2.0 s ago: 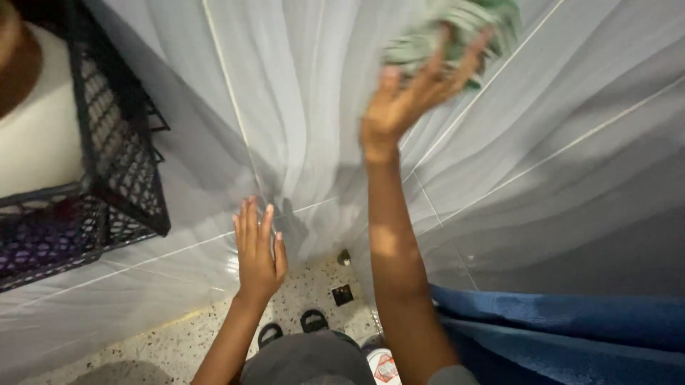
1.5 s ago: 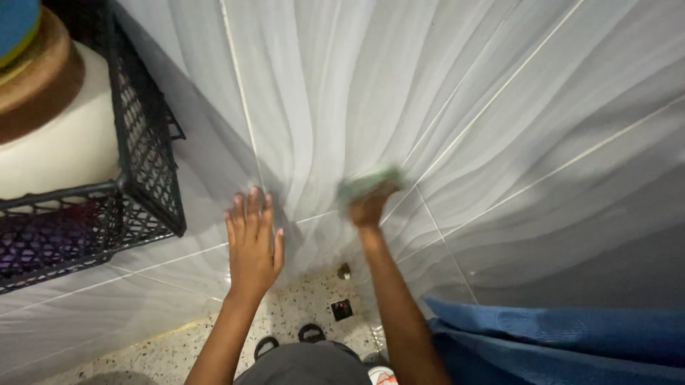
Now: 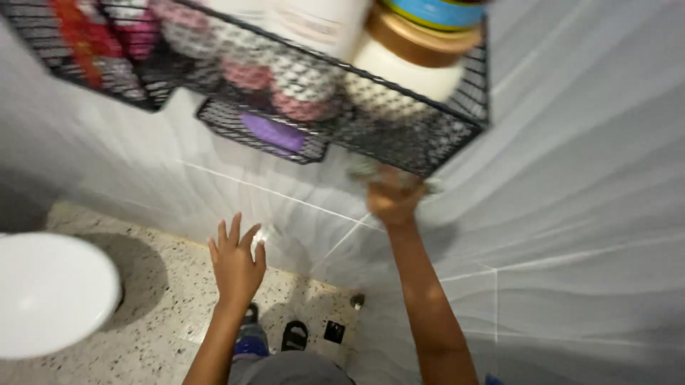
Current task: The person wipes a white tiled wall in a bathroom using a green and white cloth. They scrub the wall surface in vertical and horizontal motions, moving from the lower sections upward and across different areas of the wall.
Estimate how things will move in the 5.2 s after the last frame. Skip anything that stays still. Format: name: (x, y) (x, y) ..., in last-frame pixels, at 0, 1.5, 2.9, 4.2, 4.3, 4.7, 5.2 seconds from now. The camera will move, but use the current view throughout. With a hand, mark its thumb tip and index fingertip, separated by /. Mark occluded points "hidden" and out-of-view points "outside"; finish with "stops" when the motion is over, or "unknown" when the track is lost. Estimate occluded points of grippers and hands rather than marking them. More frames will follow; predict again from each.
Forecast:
green and white striped cloth: (394, 180) outside (103, 42) outside (41, 27) outside outside
left hand: (263, 245)/(261, 228) (105, 176)/(104, 155) (134, 109)/(116, 50) (99, 8)/outside (88, 59)/(85, 32) outside outside
right hand: (375, 171)/(375, 172) outside (79, 113)/(89, 81) (185, 108)/(197, 86) (187, 109)/(203, 89) (189, 110)/(204, 90) (186, 115)/(201, 95)

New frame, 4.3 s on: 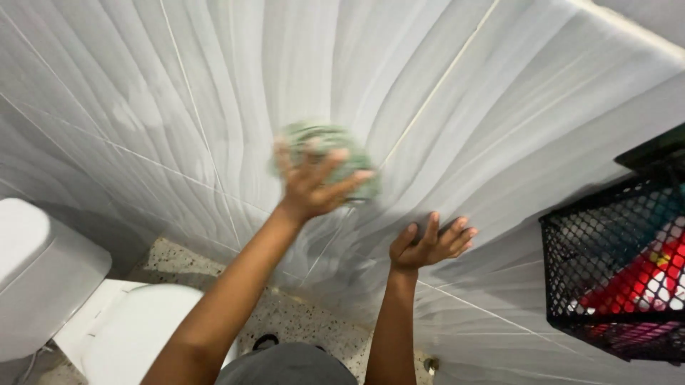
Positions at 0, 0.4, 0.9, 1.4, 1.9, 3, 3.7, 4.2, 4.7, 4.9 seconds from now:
green and white striped cloth: (323, 160) (287, 55) (209, 135) (291, 210) (337, 215) outside outside (254, 135) (262, 168) (318, 171)
left hand: (354, 187)/(365, 168) (331, 65)/(309, 30) (245, 138)/(204, 113) (309, 223)/(309, 220) (361, 230)/(377, 222) outside outside (298, 157)/(284, 128) (278, 169)/(278, 156) (344, 190)/(366, 183)
right hand: (411, 224)/(438, 212) (412, 225)/(436, 212) (411, 231)/(435, 217) (412, 232)/(436, 219) (412, 227)/(436, 216) (429, 238)/(449, 225) (434, 240)/(454, 228) (433, 244)/(455, 233) (427, 242)/(454, 230) (426, 240)/(454, 229)

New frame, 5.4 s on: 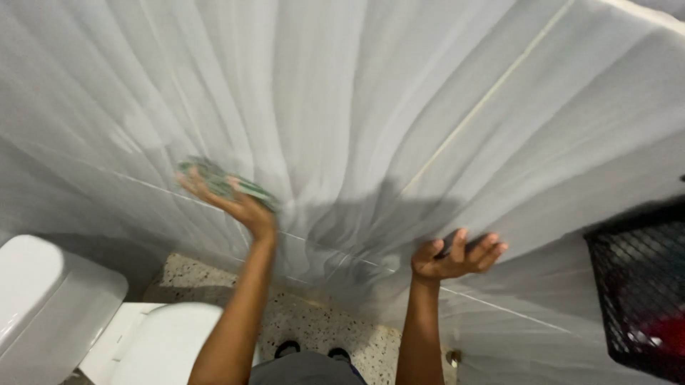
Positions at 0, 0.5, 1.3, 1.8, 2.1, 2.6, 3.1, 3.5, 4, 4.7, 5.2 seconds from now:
green and white striped cloth: (227, 184) (262, 76) (416, 54) (340, 231) (337, 126) (293, 167) (358, 184) (189, 93) (306, 227) (331, 219) (169, 9)
left hand: (226, 178)/(193, 173) (303, 90)/(268, 52) (487, 82)/(486, 21) (349, 245)/(377, 245) (395, 160)/(373, 110) (329, 176)/(307, 147) (390, 200)/(411, 194) (231, 92)/(172, 57) (314, 221)/(309, 206) (359, 222)/(344, 193) outside
right hand: (437, 240)/(464, 227) (443, 240)/(466, 228) (447, 240)/(466, 228) (437, 240)/(460, 227) (437, 244)/(463, 230) (444, 244)/(468, 230) (447, 240)/(475, 226) (447, 241)/(477, 226) (447, 244)/(474, 232) (460, 244)/(483, 230) (468, 242)/(489, 228)

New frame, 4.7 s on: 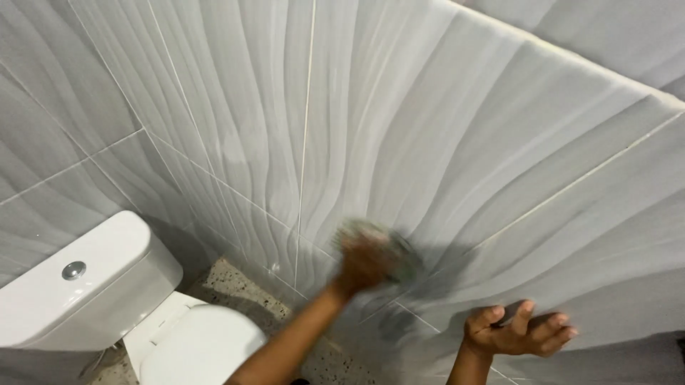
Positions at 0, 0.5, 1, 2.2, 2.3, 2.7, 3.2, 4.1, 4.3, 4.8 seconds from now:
green and white striped cloth: (378, 251) (301, 60) (237, 25) (328, 216) (348, 223) (346, 85) (345, 236) (400, 255) (531, 210) (448, 309)
left hand: (403, 261)/(395, 231) (324, 51)/(282, 7) outside (347, 222)/(324, 202) (375, 239)/(364, 213) (386, 88)/(363, 42) (360, 254)/(380, 255) (422, 280)/(435, 276) (571, 232)/(622, 238) (461, 330)/(473, 331)
right hand: (504, 310)/(531, 300) (513, 310)/(538, 300) (517, 313)/(544, 303) (518, 311)/(544, 301) (515, 309)/(545, 301) (511, 311)/(539, 302) (500, 304)/(532, 296) (461, 317)/(482, 301) (457, 329)/(482, 319) (522, 381)/(536, 370)

